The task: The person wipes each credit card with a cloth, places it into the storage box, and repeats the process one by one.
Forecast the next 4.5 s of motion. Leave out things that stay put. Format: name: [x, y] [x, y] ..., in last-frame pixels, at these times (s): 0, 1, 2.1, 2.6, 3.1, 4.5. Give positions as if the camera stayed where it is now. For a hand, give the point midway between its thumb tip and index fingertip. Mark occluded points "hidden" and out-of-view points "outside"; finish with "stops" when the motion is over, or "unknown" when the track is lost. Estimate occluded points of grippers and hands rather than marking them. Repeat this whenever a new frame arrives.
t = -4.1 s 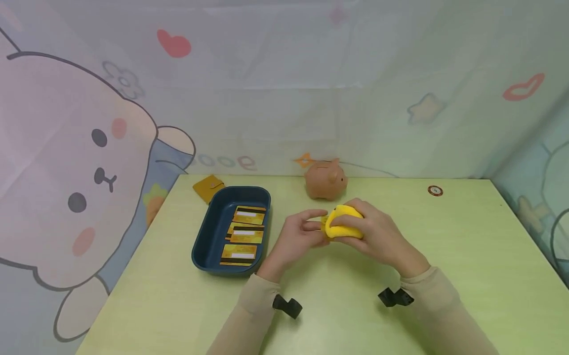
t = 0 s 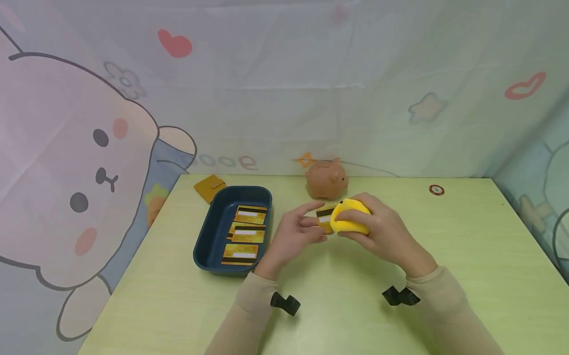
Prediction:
gold credit card: [326, 221] [325, 222] [323, 213] [307, 215] [262, 218] [238, 254]
yellow cloth: [350, 218] [349, 220] [364, 212] [366, 211] [368, 214] [417, 244]
left hand: [320, 214] [321, 215] [309, 210] [295, 206] [254, 212] [232, 240]
right hand: [332, 225] [333, 226] [346, 218] [347, 217] [348, 218] [387, 230]

